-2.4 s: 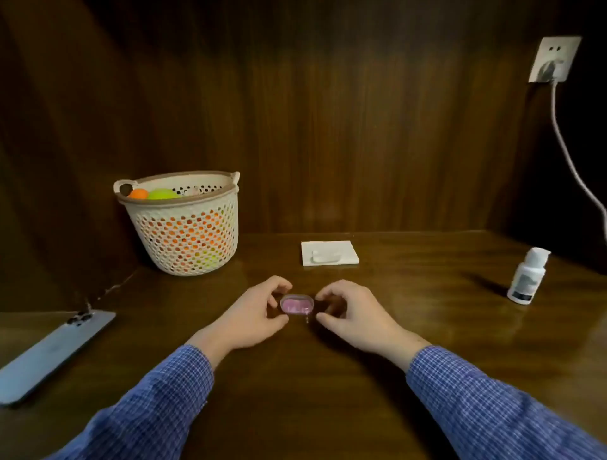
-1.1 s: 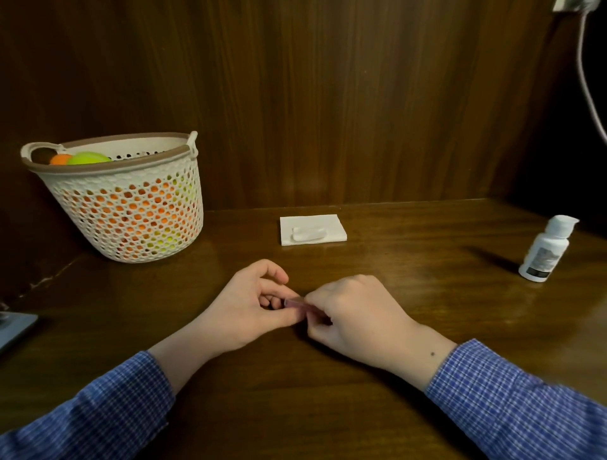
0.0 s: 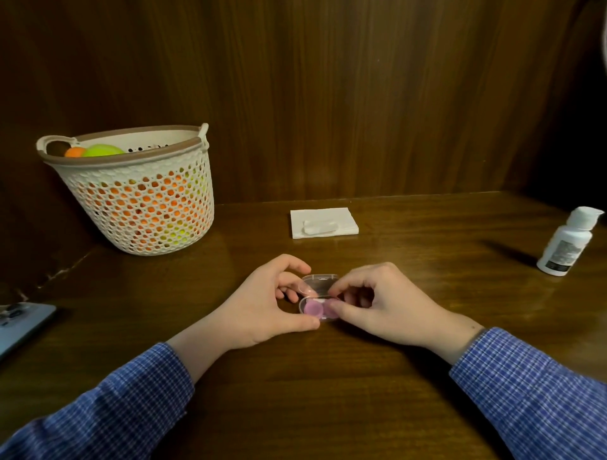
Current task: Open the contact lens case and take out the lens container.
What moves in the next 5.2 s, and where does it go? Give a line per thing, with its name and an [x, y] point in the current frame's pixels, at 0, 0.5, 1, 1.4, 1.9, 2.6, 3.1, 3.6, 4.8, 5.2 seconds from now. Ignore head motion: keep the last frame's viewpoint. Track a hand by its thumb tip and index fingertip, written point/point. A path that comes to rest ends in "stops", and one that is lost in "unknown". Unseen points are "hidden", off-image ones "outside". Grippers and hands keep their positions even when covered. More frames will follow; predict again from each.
clear plastic hinged case: [320, 299] [320, 297] [320, 301] [313, 294] [307, 290] [287, 273] [274, 264] stops
clear double-well lens container: [322, 308] [319, 307] [326, 291] [360, 280] [353, 287] [350, 289] [342, 304] [328, 315] stops
pink round cap: [330, 308] [329, 307] [337, 292] [369, 281] [364, 287] [360, 289] [352, 303] [337, 316] [336, 316] [334, 311]
pink round cap: [313, 307] [310, 306] [317, 288] [349, 279] [343, 285] [340, 287] [333, 302] [318, 313] stops
left hand: [320, 322]/[314, 269] [320, 322]/[316, 274] [318, 318]/[316, 280] [308, 306]/[313, 288] [305, 291]/[306, 288] [284, 274]/[287, 271] [288, 269]/[292, 254] [322, 318]/[330, 309] [322, 320]/[328, 313] [321, 321]/[327, 315]
right hand: [326, 304]/[322, 299] [324, 310]/[327, 305] [333, 293]/[335, 286] [361, 281]/[359, 281] [354, 286]/[352, 284] [353, 290]/[353, 287] [346, 300]/[348, 297] [331, 306]/[330, 308] [324, 324]/[327, 319] [325, 318]/[324, 295]

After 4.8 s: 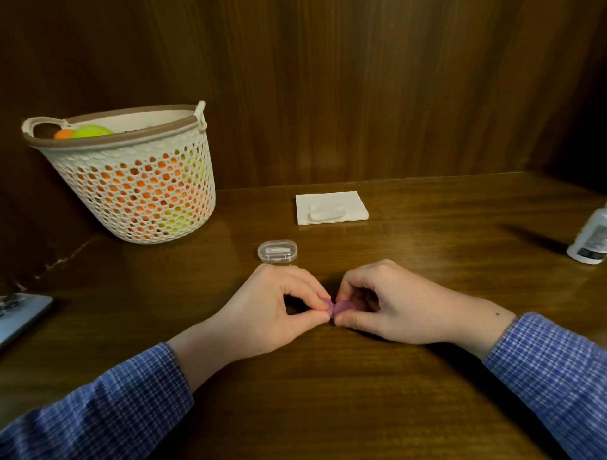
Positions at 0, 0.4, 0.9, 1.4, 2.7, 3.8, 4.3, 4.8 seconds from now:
right hand: [331, 318]/[334, 311] [331, 311]/[331, 286] [339, 312]/[325, 280] stops

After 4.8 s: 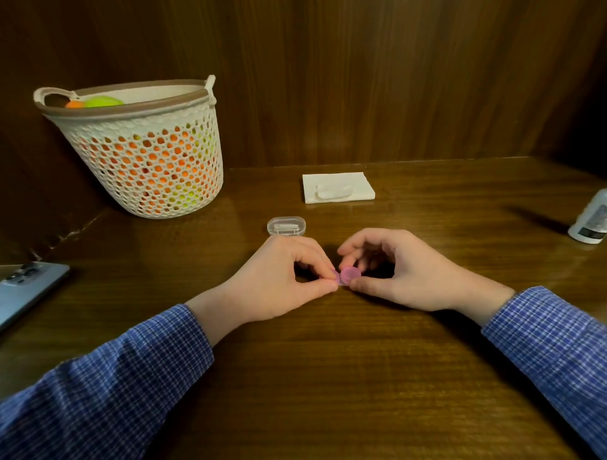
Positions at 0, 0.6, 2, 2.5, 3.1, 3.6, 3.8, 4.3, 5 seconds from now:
pink round cap: [350, 275] [355, 245] hidden [346, 232] stops
left hand: [334, 282]/[341, 276] [334, 282]/[341, 276] [337, 281]/[344, 261] [322, 283]/[340, 238] [338, 276]/[330, 221] [331, 279]/[335, 230] [333, 279]/[334, 234] [331, 282]/[333, 254] [331, 282]/[333, 255]
right hand: [348, 281]/[337, 251] [362, 252]/[345, 236] [344, 293]/[331, 235] [347, 274]/[341, 234] [328, 289]/[329, 236] [335, 283]/[330, 245] [330, 283]/[336, 273] stops

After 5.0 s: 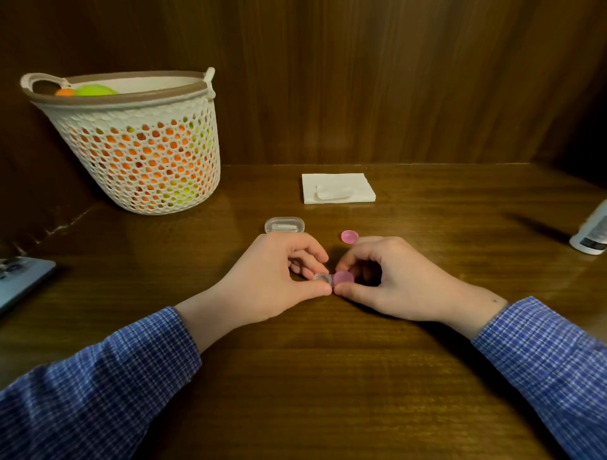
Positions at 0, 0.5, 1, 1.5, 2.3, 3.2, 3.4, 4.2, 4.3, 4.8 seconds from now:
right hand: [332, 287]/[334, 279] [338, 284]/[329, 250] [338, 287]/[332, 249] [334, 288]/[333, 241] [339, 288]/[333, 250] [339, 288]/[330, 258] stops

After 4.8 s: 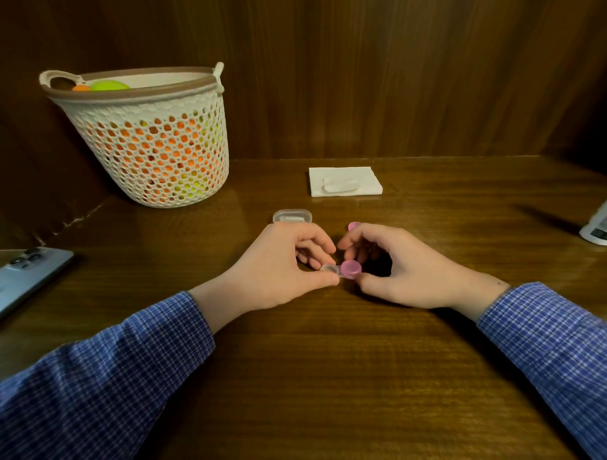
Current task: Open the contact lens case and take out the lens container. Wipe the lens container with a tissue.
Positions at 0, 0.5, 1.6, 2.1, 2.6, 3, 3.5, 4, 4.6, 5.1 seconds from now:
clear double-well lens container: [340, 270] [340, 270] [341, 271] [342, 271] [341, 272] [341, 270] [308, 263] outside hidden hidden
pink round cap: [351, 269] [350, 268] [386, 220] [373, 230] stops
left hand: [337, 275]/[338, 249] [338, 275]/[338, 249] [338, 275]/[339, 249] [339, 275]/[342, 249] [337, 275]/[341, 249] [338, 276]/[341, 247] [303, 272]/[301, 236] outside unknown
right hand: [347, 278]/[335, 248] [346, 278]/[337, 255] [379, 229]/[386, 217] [371, 235]/[382, 235] [368, 226]/[381, 216] [346, 281]/[337, 231] [316, 273]/[312, 209] outside unknown

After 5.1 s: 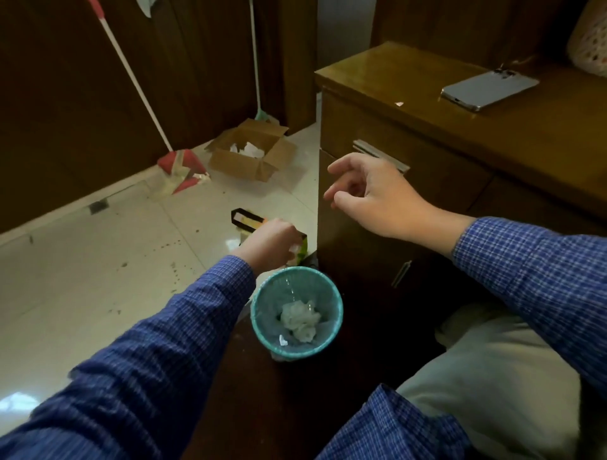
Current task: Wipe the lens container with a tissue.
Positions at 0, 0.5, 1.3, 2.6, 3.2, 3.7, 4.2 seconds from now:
left hand: [293, 248]/[300, 244] [330, 216]/[328, 203] outside outside outside outside outside
right hand: [332, 194]/[327, 170] [370, 168]/[367, 145] outside outside outside outside outside

